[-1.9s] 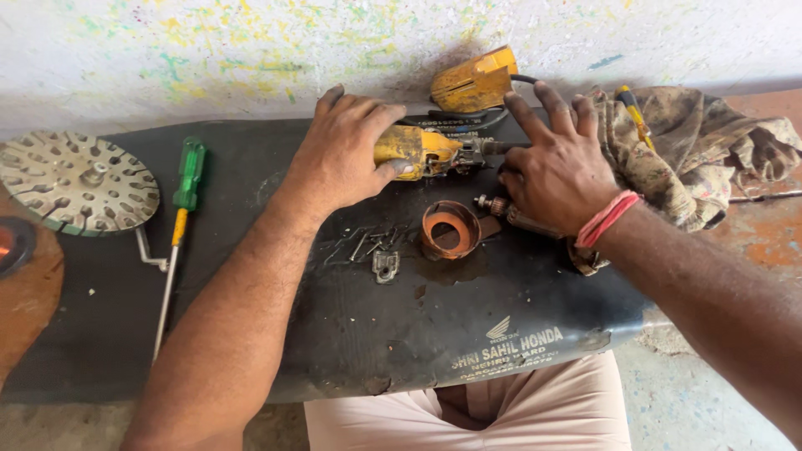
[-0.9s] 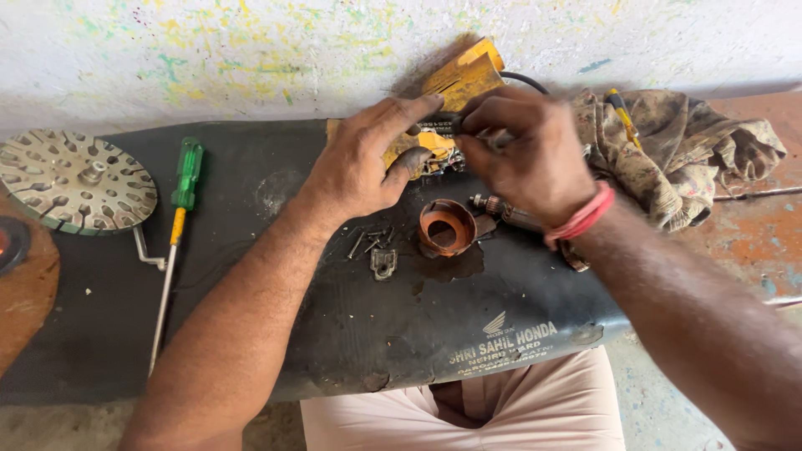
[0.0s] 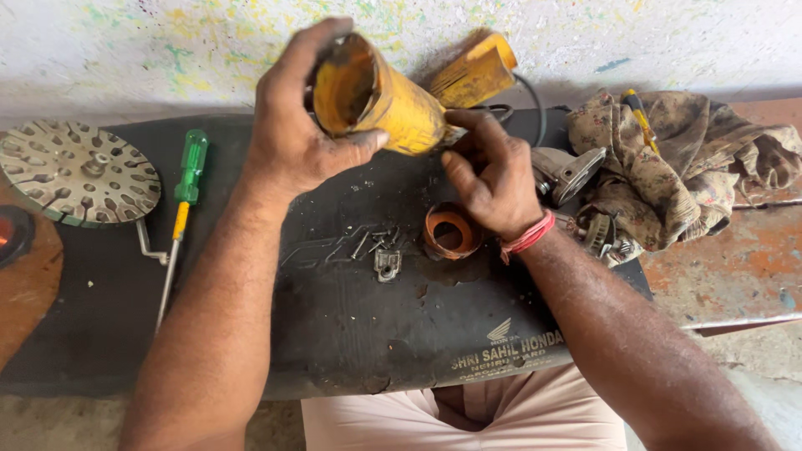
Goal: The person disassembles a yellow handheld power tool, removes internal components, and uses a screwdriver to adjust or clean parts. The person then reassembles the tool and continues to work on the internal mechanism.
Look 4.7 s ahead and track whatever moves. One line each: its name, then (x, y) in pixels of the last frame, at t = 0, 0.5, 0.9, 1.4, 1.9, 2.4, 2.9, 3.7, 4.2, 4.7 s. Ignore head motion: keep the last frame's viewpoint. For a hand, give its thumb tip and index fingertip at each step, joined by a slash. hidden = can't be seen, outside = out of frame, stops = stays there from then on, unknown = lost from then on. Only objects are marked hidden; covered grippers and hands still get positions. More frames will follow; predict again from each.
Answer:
yellow motor housing: (382, 103) (466, 165) (466, 161) (460, 134) (413, 108) (280, 125) (278, 127) (263, 133) stops
yellow-orange rear cover: (474, 71) (467, 75) (472, 74) (472, 69) (474, 72) (461, 83) stops
black power cord: (539, 110) (505, 103) (505, 99) (504, 110) (488, 107) (464, 104) (466, 125) stops
metal motor armature with fan: (566, 225) (566, 225) (566, 225) (566, 225) (566, 225) (566, 225) (566, 225) (530, 190) (508, 168) (354, 110)
left hand: (388, 139)/(347, 32) (483, 214)/(456, 107) (482, 200)/(461, 95) (487, 179)/(435, 80) (447, 155)/(375, 42) (250, 93)/(227, 104) (334, 91)/(304, 50) (553, 222)/(554, 203) (478, 188)/(460, 154) (340, 106)/(369, 106)
right hand: (448, 160)/(450, 118) (426, 187)/(449, 106) (423, 184)/(429, 130) (415, 167)/(427, 116) (429, 167)/(435, 109) (461, 136)/(456, 117) (491, 118)/(480, 107) (617, 111)/(603, 84) (647, 68)/(634, 50) (426, 191)/(423, 171)

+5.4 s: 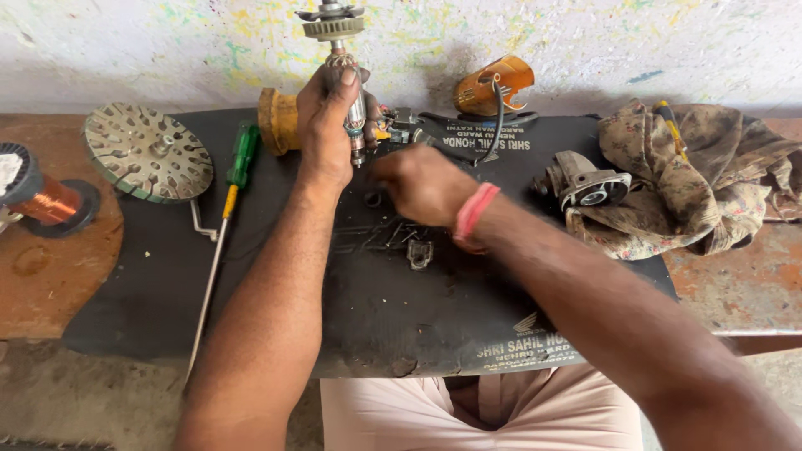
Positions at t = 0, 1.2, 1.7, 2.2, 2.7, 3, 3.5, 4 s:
metal motor armature with fan: (346, 90) (426, 117) (413, 118) stops
yellow and black screwdriver: (672, 129) (672, 129) (672, 129) (687, 151) (513, 221) (508, 240) (504, 254) (487, 259)
left hand: (348, 72)/(361, 76) (424, 100)/(422, 102) (422, 102)/(410, 99) (435, 127)/(415, 123) (431, 130)/(412, 122) (437, 135)/(414, 120) (435, 136)/(415, 114) (437, 136)/(415, 111)
right hand: (388, 181)/(366, 177) (739, 148)/(762, 145) (701, 173)/(706, 156) (599, 170)/(594, 166) (441, 195)/(458, 189) (452, 198)/(456, 188) (454, 211)/(455, 199) (451, 222)/(439, 203)

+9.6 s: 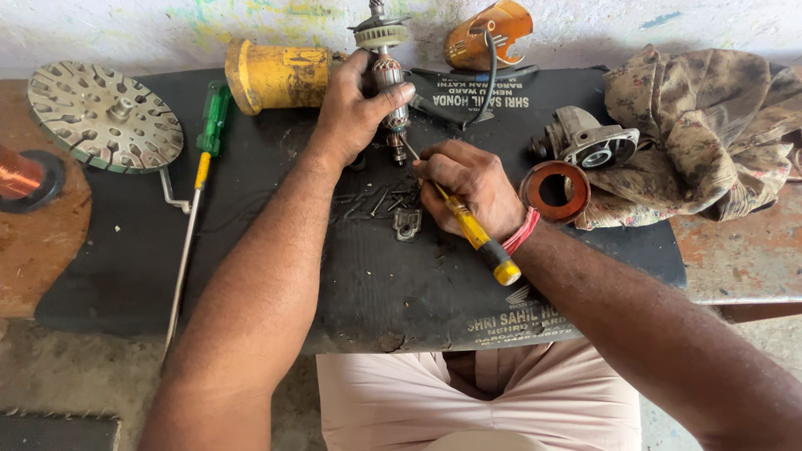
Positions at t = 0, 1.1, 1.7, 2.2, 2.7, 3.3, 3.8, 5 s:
yellow and black screwdriver: (467, 222) (469, 227) (466, 226) (474, 220) (464, 221) (464, 219) (466, 222) (485, 205)
right hand: (430, 186)/(422, 173) (430, 187)/(423, 176) (430, 193)/(423, 182) (427, 183)/(426, 168) (427, 182)/(418, 168) (425, 179)/(420, 167) (423, 180)/(420, 171) (430, 170)/(445, 159)

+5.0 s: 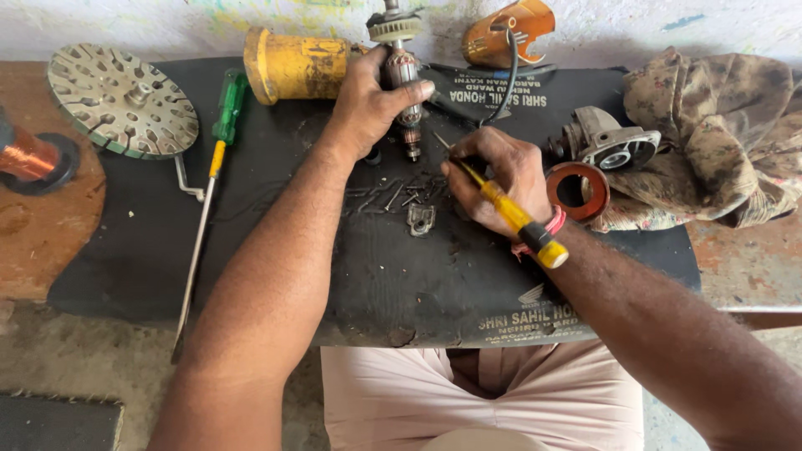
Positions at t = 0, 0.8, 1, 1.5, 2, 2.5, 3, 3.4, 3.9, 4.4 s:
yellow and black screwdriver: (504, 205) (488, 222) (484, 224) (482, 221) (484, 219) (482, 226) (488, 221) (487, 225) (482, 223) (492, 222)
right hand: (450, 167)/(465, 157) (436, 179)/(438, 166) (437, 181)/(437, 168) (437, 178)/(437, 167) (437, 175)/(439, 165) (438, 183)/(439, 174) (436, 179)/(438, 166) (435, 183)/(435, 169) (434, 178)/(434, 164) (443, 175)/(442, 162)

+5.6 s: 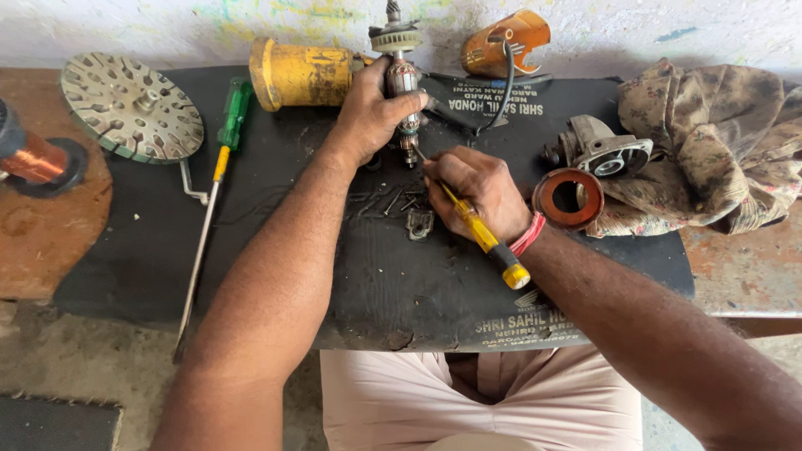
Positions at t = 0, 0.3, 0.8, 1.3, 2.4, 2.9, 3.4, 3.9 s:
yellow and black screwdriver: (477, 227) (477, 223) (485, 230) (481, 227) (480, 221) (482, 220) (483, 224) (511, 211)
right hand: (432, 181)/(433, 171) (436, 190)/(431, 177) (434, 188)/(436, 174) (433, 185)/(434, 171) (430, 179)/(433, 169) (431, 179)/(436, 170) (435, 184)/(438, 176) (456, 163)/(463, 157)

